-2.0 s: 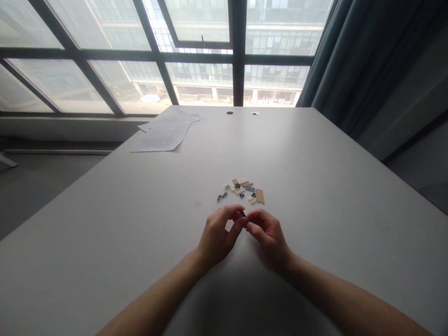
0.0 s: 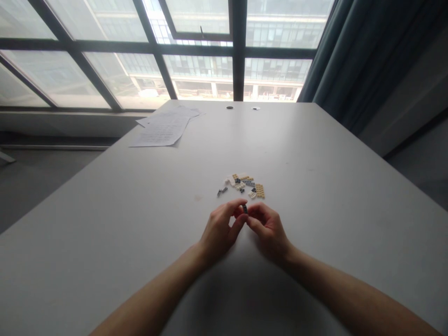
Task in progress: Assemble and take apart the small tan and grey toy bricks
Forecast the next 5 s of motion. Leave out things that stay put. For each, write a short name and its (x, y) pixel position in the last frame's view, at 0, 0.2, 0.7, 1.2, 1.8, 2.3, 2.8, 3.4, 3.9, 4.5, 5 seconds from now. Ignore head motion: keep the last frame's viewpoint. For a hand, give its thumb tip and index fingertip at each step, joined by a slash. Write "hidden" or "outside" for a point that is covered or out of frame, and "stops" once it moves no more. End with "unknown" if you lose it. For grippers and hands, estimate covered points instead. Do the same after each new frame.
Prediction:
grey toy brick: (245, 209) (245, 209) (245, 209) (245, 209) (247, 213) (247, 211) (247, 216) (240, 222) (240, 221) (230, 221) (224, 223)
left hand: (244, 216)/(246, 204) (244, 216)/(246, 205) (244, 216)/(246, 206) (244, 216)/(246, 206) (242, 218)/(245, 217) (245, 216)/(243, 215) (244, 212)/(239, 226) (243, 211)/(240, 222) (211, 192)/(215, 198) (216, 230)/(218, 214) (216, 229)/(219, 216)
right hand: (246, 218)/(246, 217) (246, 218)/(246, 216) (246, 218)/(246, 216) (247, 218)/(247, 216) (250, 216)/(251, 211) (251, 212)/(252, 215) (251, 213)/(247, 213) (240, 229)/(239, 212) (234, 231)/(243, 217) (229, 232)/(233, 219) (230, 228)/(225, 218)

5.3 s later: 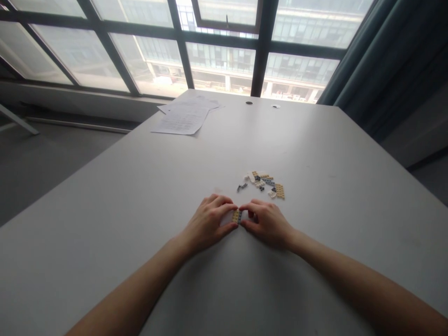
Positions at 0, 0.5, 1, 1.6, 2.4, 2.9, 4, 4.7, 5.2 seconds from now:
long white toy brick: (257, 184) (257, 184) (257, 184) (262, 197) (271, 221) (269, 223) (273, 225) (271, 222) (268, 224)
left hand: (236, 223)/(239, 211) (237, 222)/(238, 205) (243, 205)/(242, 193) (258, 192)/(256, 187) (266, 224)/(267, 221) (265, 224)/(268, 224) (265, 231)/(269, 235) (271, 233)/(271, 218) (269, 235)/(271, 217)
right hand: (244, 221)/(239, 213) (248, 221)/(241, 209) (288, 240)/(281, 233) (287, 242)/(280, 236) (281, 218)/(272, 215) (276, 225)/(271, 223) (279, 229)/(279, 219) (276, 230)/(275, 217) (275, 236)/(273, 215)

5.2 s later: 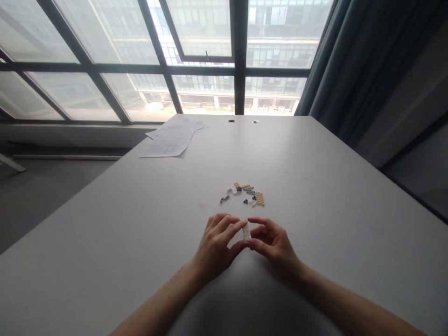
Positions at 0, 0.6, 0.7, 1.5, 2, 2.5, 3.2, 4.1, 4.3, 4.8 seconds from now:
long white toy brick: (246, 231) (235, 224) (232, 228) (233, 230) (237, 231) stops
small white toy brick: (229, 191) (229, 191) (229, 191) (229, 191) (229, 191) (229, 191) (259, 224) stops
left hand: (247, 242)/(247, 225) (233, 230)/(236, 219) (232, 232)/(235, 222) (219, 235)/(219, 217) (216, 231)/(216, 216) (229, 196)/(228, 192) (258, 228)/(257, 229) (255, 229)/(256, 228) (256, 231)/(257, 227) (258, 232)/(260, 230)
right hand: (250, 243)/(249, 223) (249, 238)/(246, 225) (249, 239)/(246, 227) (236, 238)/(231, 225) (241, 239)/(236, 222) (261, 239)/(255, 233) (260, 228)/(256, 232) (261, 233)/(260, 226) (260, 231)/(259, 228) (262, 229)/(259, 234)

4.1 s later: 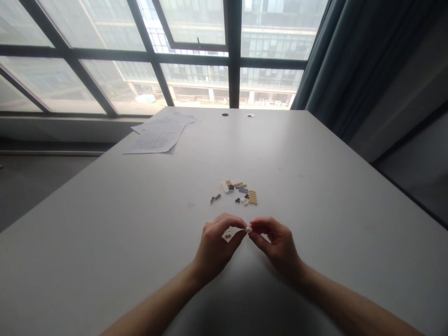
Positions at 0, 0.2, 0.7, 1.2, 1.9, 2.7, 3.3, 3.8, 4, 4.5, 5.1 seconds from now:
small white toy brick: (249, 229) (248, 229) (250, 230) (250, 230) (239, 220) (228, 220) hidden hidden hidden hidden hidden
small cream toy piece: (246, 203) (246, 203) (246, 203) (246, 203) (246, 203) (246, 203) (246, 203) (247, 211) (248, 215) (250, 227) (250, 228)
left hand: (245, 231)/(246, 230) (247, 233)/(247, 229) (249, 234)/(250, 232) (244, 230)/(243, 225) (227, 237)/(226, 228) (226, 240)/(228, 228) (228, 217)/(227, 209) (249, 200)/(247, 199) (251, 207)/(250, 203) (248, 230)/(249, 231) (245, 234)/(251, 237)
right hand: (251, 234)/(250, 228) (251, 233)/(250, 230) (253, 231)/(249, 236) (252, 233)/(251, 230) (243, 220)/(240, 221) (233, 223)/(228, 218) (255, 226)/(252, 223) (255, 224)/(252, 222) (258, 220)/(255, 215) (251, 231)/(250, 230) (252, 233)/(252, 229)

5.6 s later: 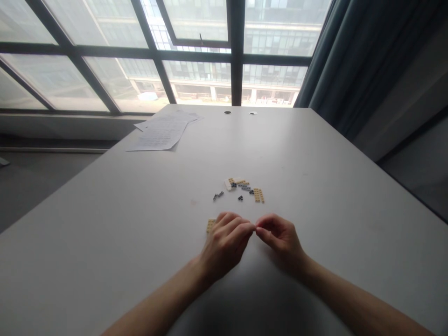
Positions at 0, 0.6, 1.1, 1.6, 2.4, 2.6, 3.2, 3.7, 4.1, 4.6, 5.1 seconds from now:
left hand: (250, 232)/(256, 233) (249, 233)/(257, 237) (250, 233)/(256, 237) (252, 235)/(256, 239) (255, 240)/(258, 243) (255, 240)/(259, 244) (250, 230)/(254, 233) (250, 232)/(254, 231) (252, 233)/(255, 230) (253, 232)/(252, 234) (254, 236)/(252, 239)
right hand: (257, 230)/(258, 230) (256, 232)/(257, 230) (256, 230)/(258, 230) (257, 230)/(258, 230) (258, 229)/(258, 231) (257, 230)/(258, 232) (255, 234)/(255, 226) (255, 233)/(256, 226) (255, 232)/(255, 224) (253, 238)/(253, 228) (255, 239)/(252, 232)

